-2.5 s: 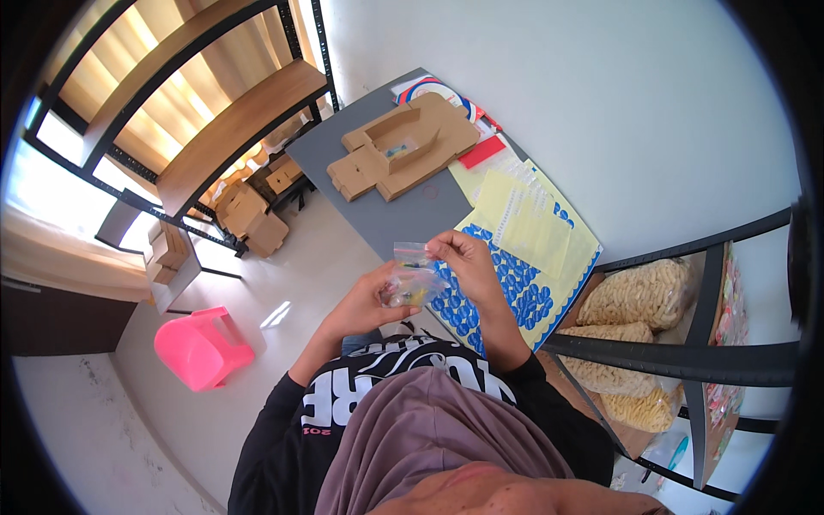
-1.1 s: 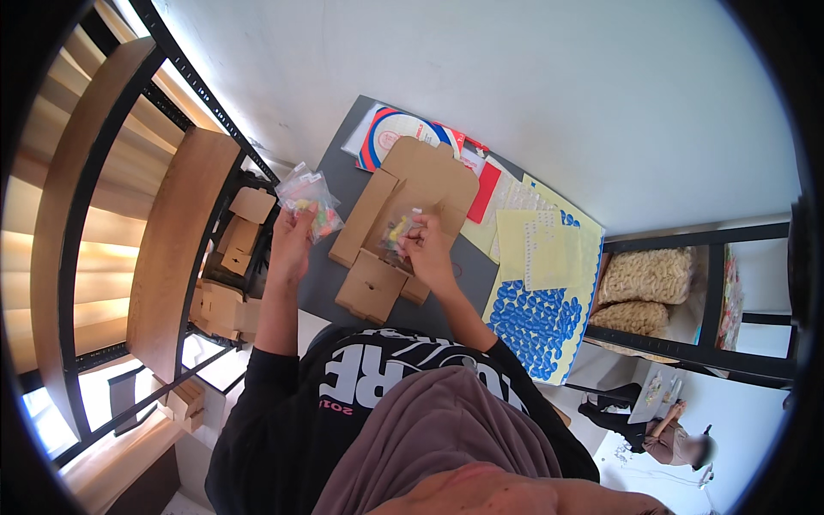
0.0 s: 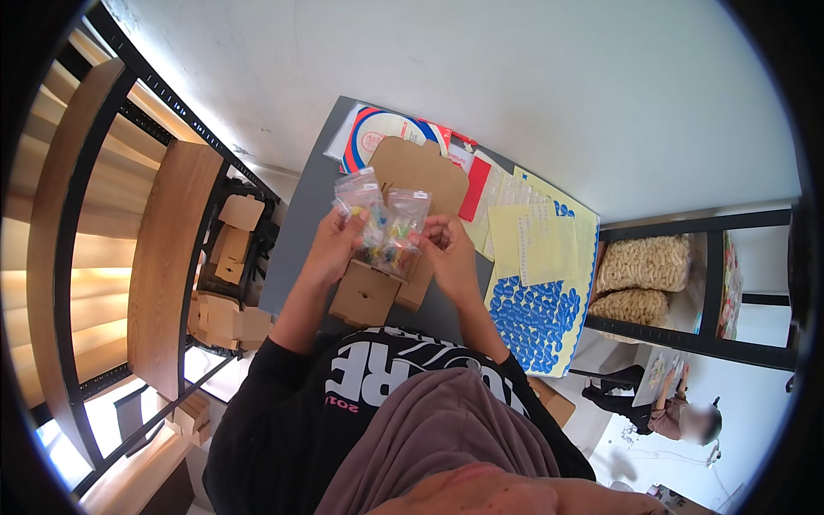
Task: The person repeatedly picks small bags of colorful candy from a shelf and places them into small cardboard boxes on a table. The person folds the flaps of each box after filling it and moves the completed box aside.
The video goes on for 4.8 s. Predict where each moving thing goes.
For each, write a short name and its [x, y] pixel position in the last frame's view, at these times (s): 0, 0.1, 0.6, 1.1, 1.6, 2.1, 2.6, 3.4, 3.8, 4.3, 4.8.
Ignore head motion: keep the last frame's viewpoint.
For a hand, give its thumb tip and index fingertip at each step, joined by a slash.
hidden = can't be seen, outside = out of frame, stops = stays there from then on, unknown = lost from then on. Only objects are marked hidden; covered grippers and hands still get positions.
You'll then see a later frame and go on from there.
bunch of small candy bags: [362, 206] [346, 200] [332, 202] [358, 215] [361, 203] [318, 195] [343, 205] [378, 223] [398, 248] stops
small bag of colorful candy: [407, 219] [415, 225] [390, 244] [394, 249] hidden hidden hidden hidden hidden hidden hidden
small bag of colorful candy: hidden hidden hidden hidden [402, 229] [382, 242] [379, 245] hidden hidden hidden hidden
left hand: [366, 210]/[369, 204] [352, 203]/[354, 197] [339, 210]/[341, 201] [365, 220]/[366, 212] [376, 219]/[374, 209] [326, 201]/[329, 193] [347, 211]/[353, 204] [373, 237]/[385, 205] [381, 255]/[392, 227] [376, 249]/[382, 224] [368, 244]/[375, 222]
right hand: [413, 238]/[424, 220] [417, 241]/[431, 223] [408, 262]/[418, 235] [402, 251]/[404, 241] [420, 222]/[424, 220] [398, 244]/[405, 219] [388, 260]/[387, 249] [420, 245]/[427, 241] [414, 257]/[422, 245] [405, 261]/[412, 253] [410, 259]/[414, 238]

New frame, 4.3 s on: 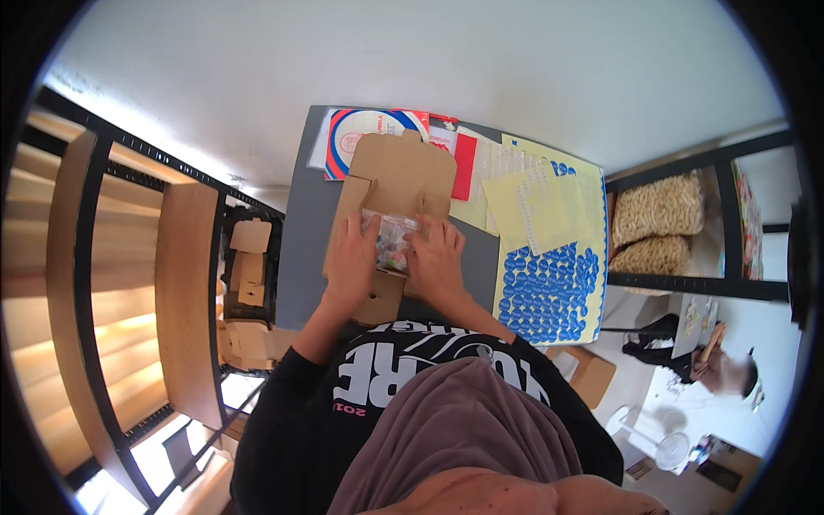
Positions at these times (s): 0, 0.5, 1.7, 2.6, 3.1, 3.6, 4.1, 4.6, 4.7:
small bag of blue and yellow candy: hidden hidden hidden [763, 273] [763, 273] [763, 273] [759, 264] [762, 287] [746, 298]
left hand: [374, 248]/[375, 222] [365, 244]/[367, 221] [374, 255]/[368, 236] [591, 360]/[598, 353] [639, 344]/[646, 338] [658, 323]/[665, 313] [696, 317]/[702, 310] [736, 311]/[739, 299] [739, 307]/[740, 295]
right hand: [405, 254]/[411, 244] [411, 250]/[411, 229] [470, 284]/[471, 268] [581, 395]/[586, 387] [636, 360]/[641, 352] [726, 320]/[730, 316] [757, 274]/[762, 265] [754, 298]/[757, 296] [737, 310]/[743, 308]

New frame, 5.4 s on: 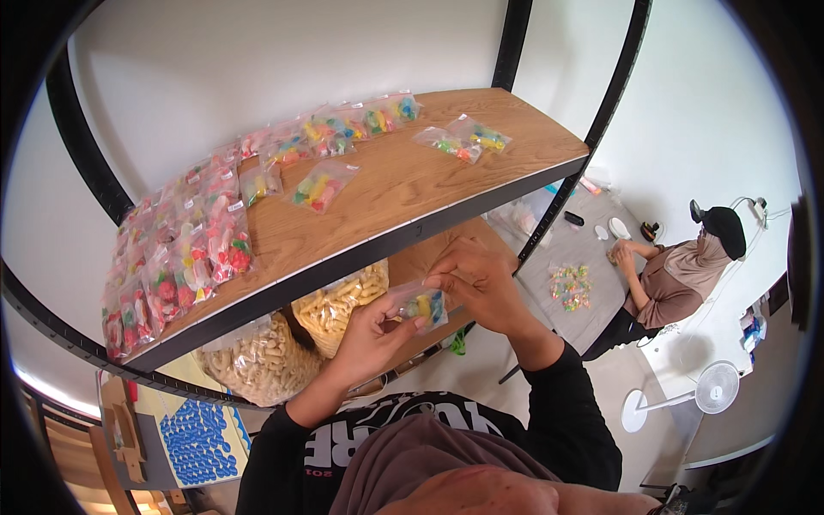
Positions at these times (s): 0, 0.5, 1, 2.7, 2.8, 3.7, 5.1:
small bag of blue and yellow candy: [418, 306] [401, 308] [407, 291] outside outside [125, 490] [126, 434]
small bag of green and red candy: [448, 143] [441, 148] [430, 290] outside outside [129, 446] hidden
left hand: [419, 322]/[422, 289] [404, 315]/[408, 288] [416, 296]/[418, 278] outside outside [131, 492]/[131, 492] [122, 429]/[120, 418]
right hand: [435, 281]/[430, 272] [465, 191]/[464, 164] [438, 327]/[438, 309] outside outside [135, 445]/[129, 433] [135, 421]/[139, 412]

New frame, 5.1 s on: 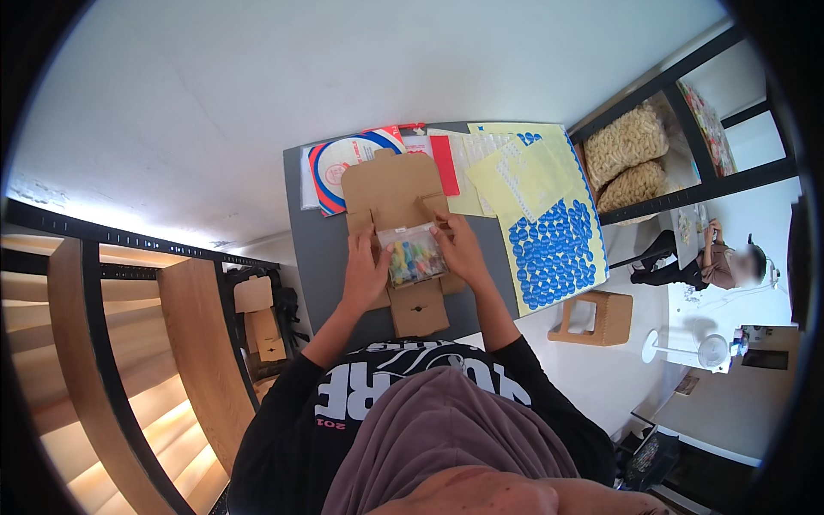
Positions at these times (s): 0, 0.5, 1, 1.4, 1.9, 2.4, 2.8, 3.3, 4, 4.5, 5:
small cardboard box: [407, 245] [414, 249] [416, 245] [413, 246] [418, 254] [418, 255] [412, 256] [412, 259] [406, 257] [416, 256] [386, 354]
left hand: [392, 247]/[374, 228] [383, 238]/[386, 235] [386, 237]/[386, 229] [381, 241]/[378, 230] [392, 263]/[378, 230] [393, 273]/[381, 231] [393, 283]/[390, 245] [400, 291]/[385, 248] [398, 283]/[372, 249] [412, 281]/[383, 257] [400, 373]/[360, 361]
right hand: [434, 230]/[438, 216] [436, 223]/[434, 225] [439, 227]/[434, 219] [451, 226]/[446, 228] [450, 250]/[447, 247] [449, 260]/[446, 241] [432, 287]/[422, 252] [431, 283]/[416, 267] [431, 279]/[423, 255] [448, 271]/[443, 243] [423, 335]/[405, 310]

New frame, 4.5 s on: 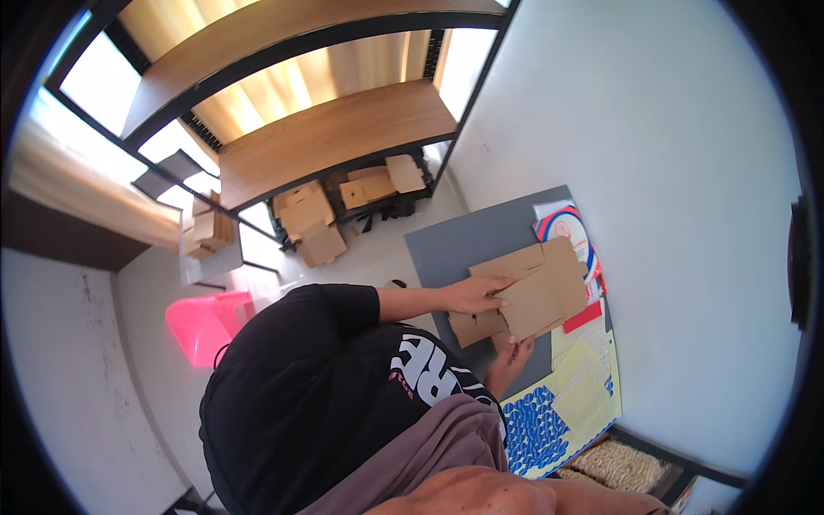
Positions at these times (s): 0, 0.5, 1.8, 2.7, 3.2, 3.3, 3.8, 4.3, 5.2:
small cardboard box: [528, 305] [446, 291] [161, 243] [193, 237] stops
left hand: [505, 306]/[514, 279] [423, 307]/[425, 269] [170, 261]/[167, 256] [196, 235]/[194, 232] [206, 293]/[209, 292] [207, 313]/[209, 311] [210, 364]/[211, 360] [281, 324]/[286, 318] [448, 275]/[457, 268]
right hand: [512, 338]/[528, 331] [461, 325]/[476, 305] [208, 247]/[210, 236] [218, 227]/[215, 216] [250, 269]/[252, 261] [268, 287]/[273, 280] [354, 379]/[357, 378] [375, 441]/[380, 438] [452, 361]/[464, 351]

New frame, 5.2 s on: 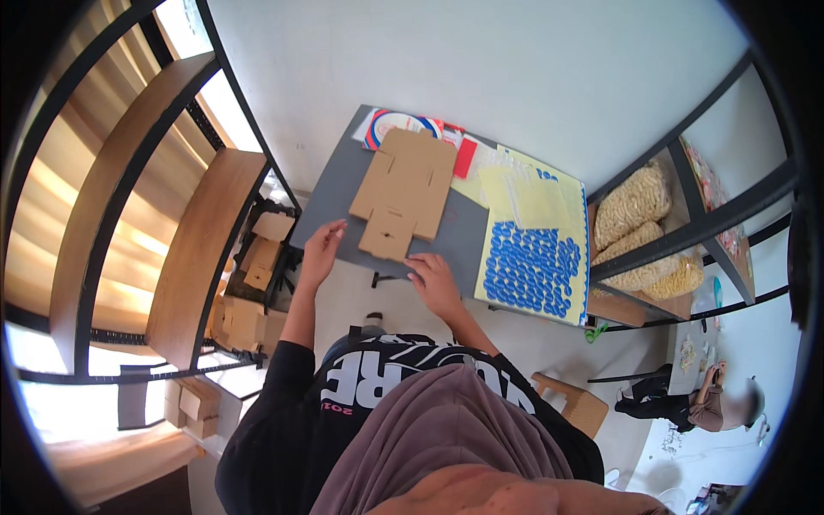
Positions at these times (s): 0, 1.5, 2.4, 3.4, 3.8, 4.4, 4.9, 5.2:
flat cardboard box blank: [404, 187] [408, 170] [405, 183] [406, 177] [410, 175] [413, 182] stops
left hand: [340, 234]/[343, 225] [380, 214]/[384, 205] [377, 219]/[380, 208] [385, 221]/[384, 211] [381, 216]/[386, 199] [391, 203]/[402, 186] [531, 305]/[544, 302] [568, 345]/[580, 342]
right hand: [412, 281]/[409, 266] [417, 207]/[417, 205] [426, 228]/[426, 220] [408, 225]/[411, 221] [406, 223]/[411, 214] [433, 261]/[432, 249] [527, 351]/[527, 343] [570, 376]/[571, 370]

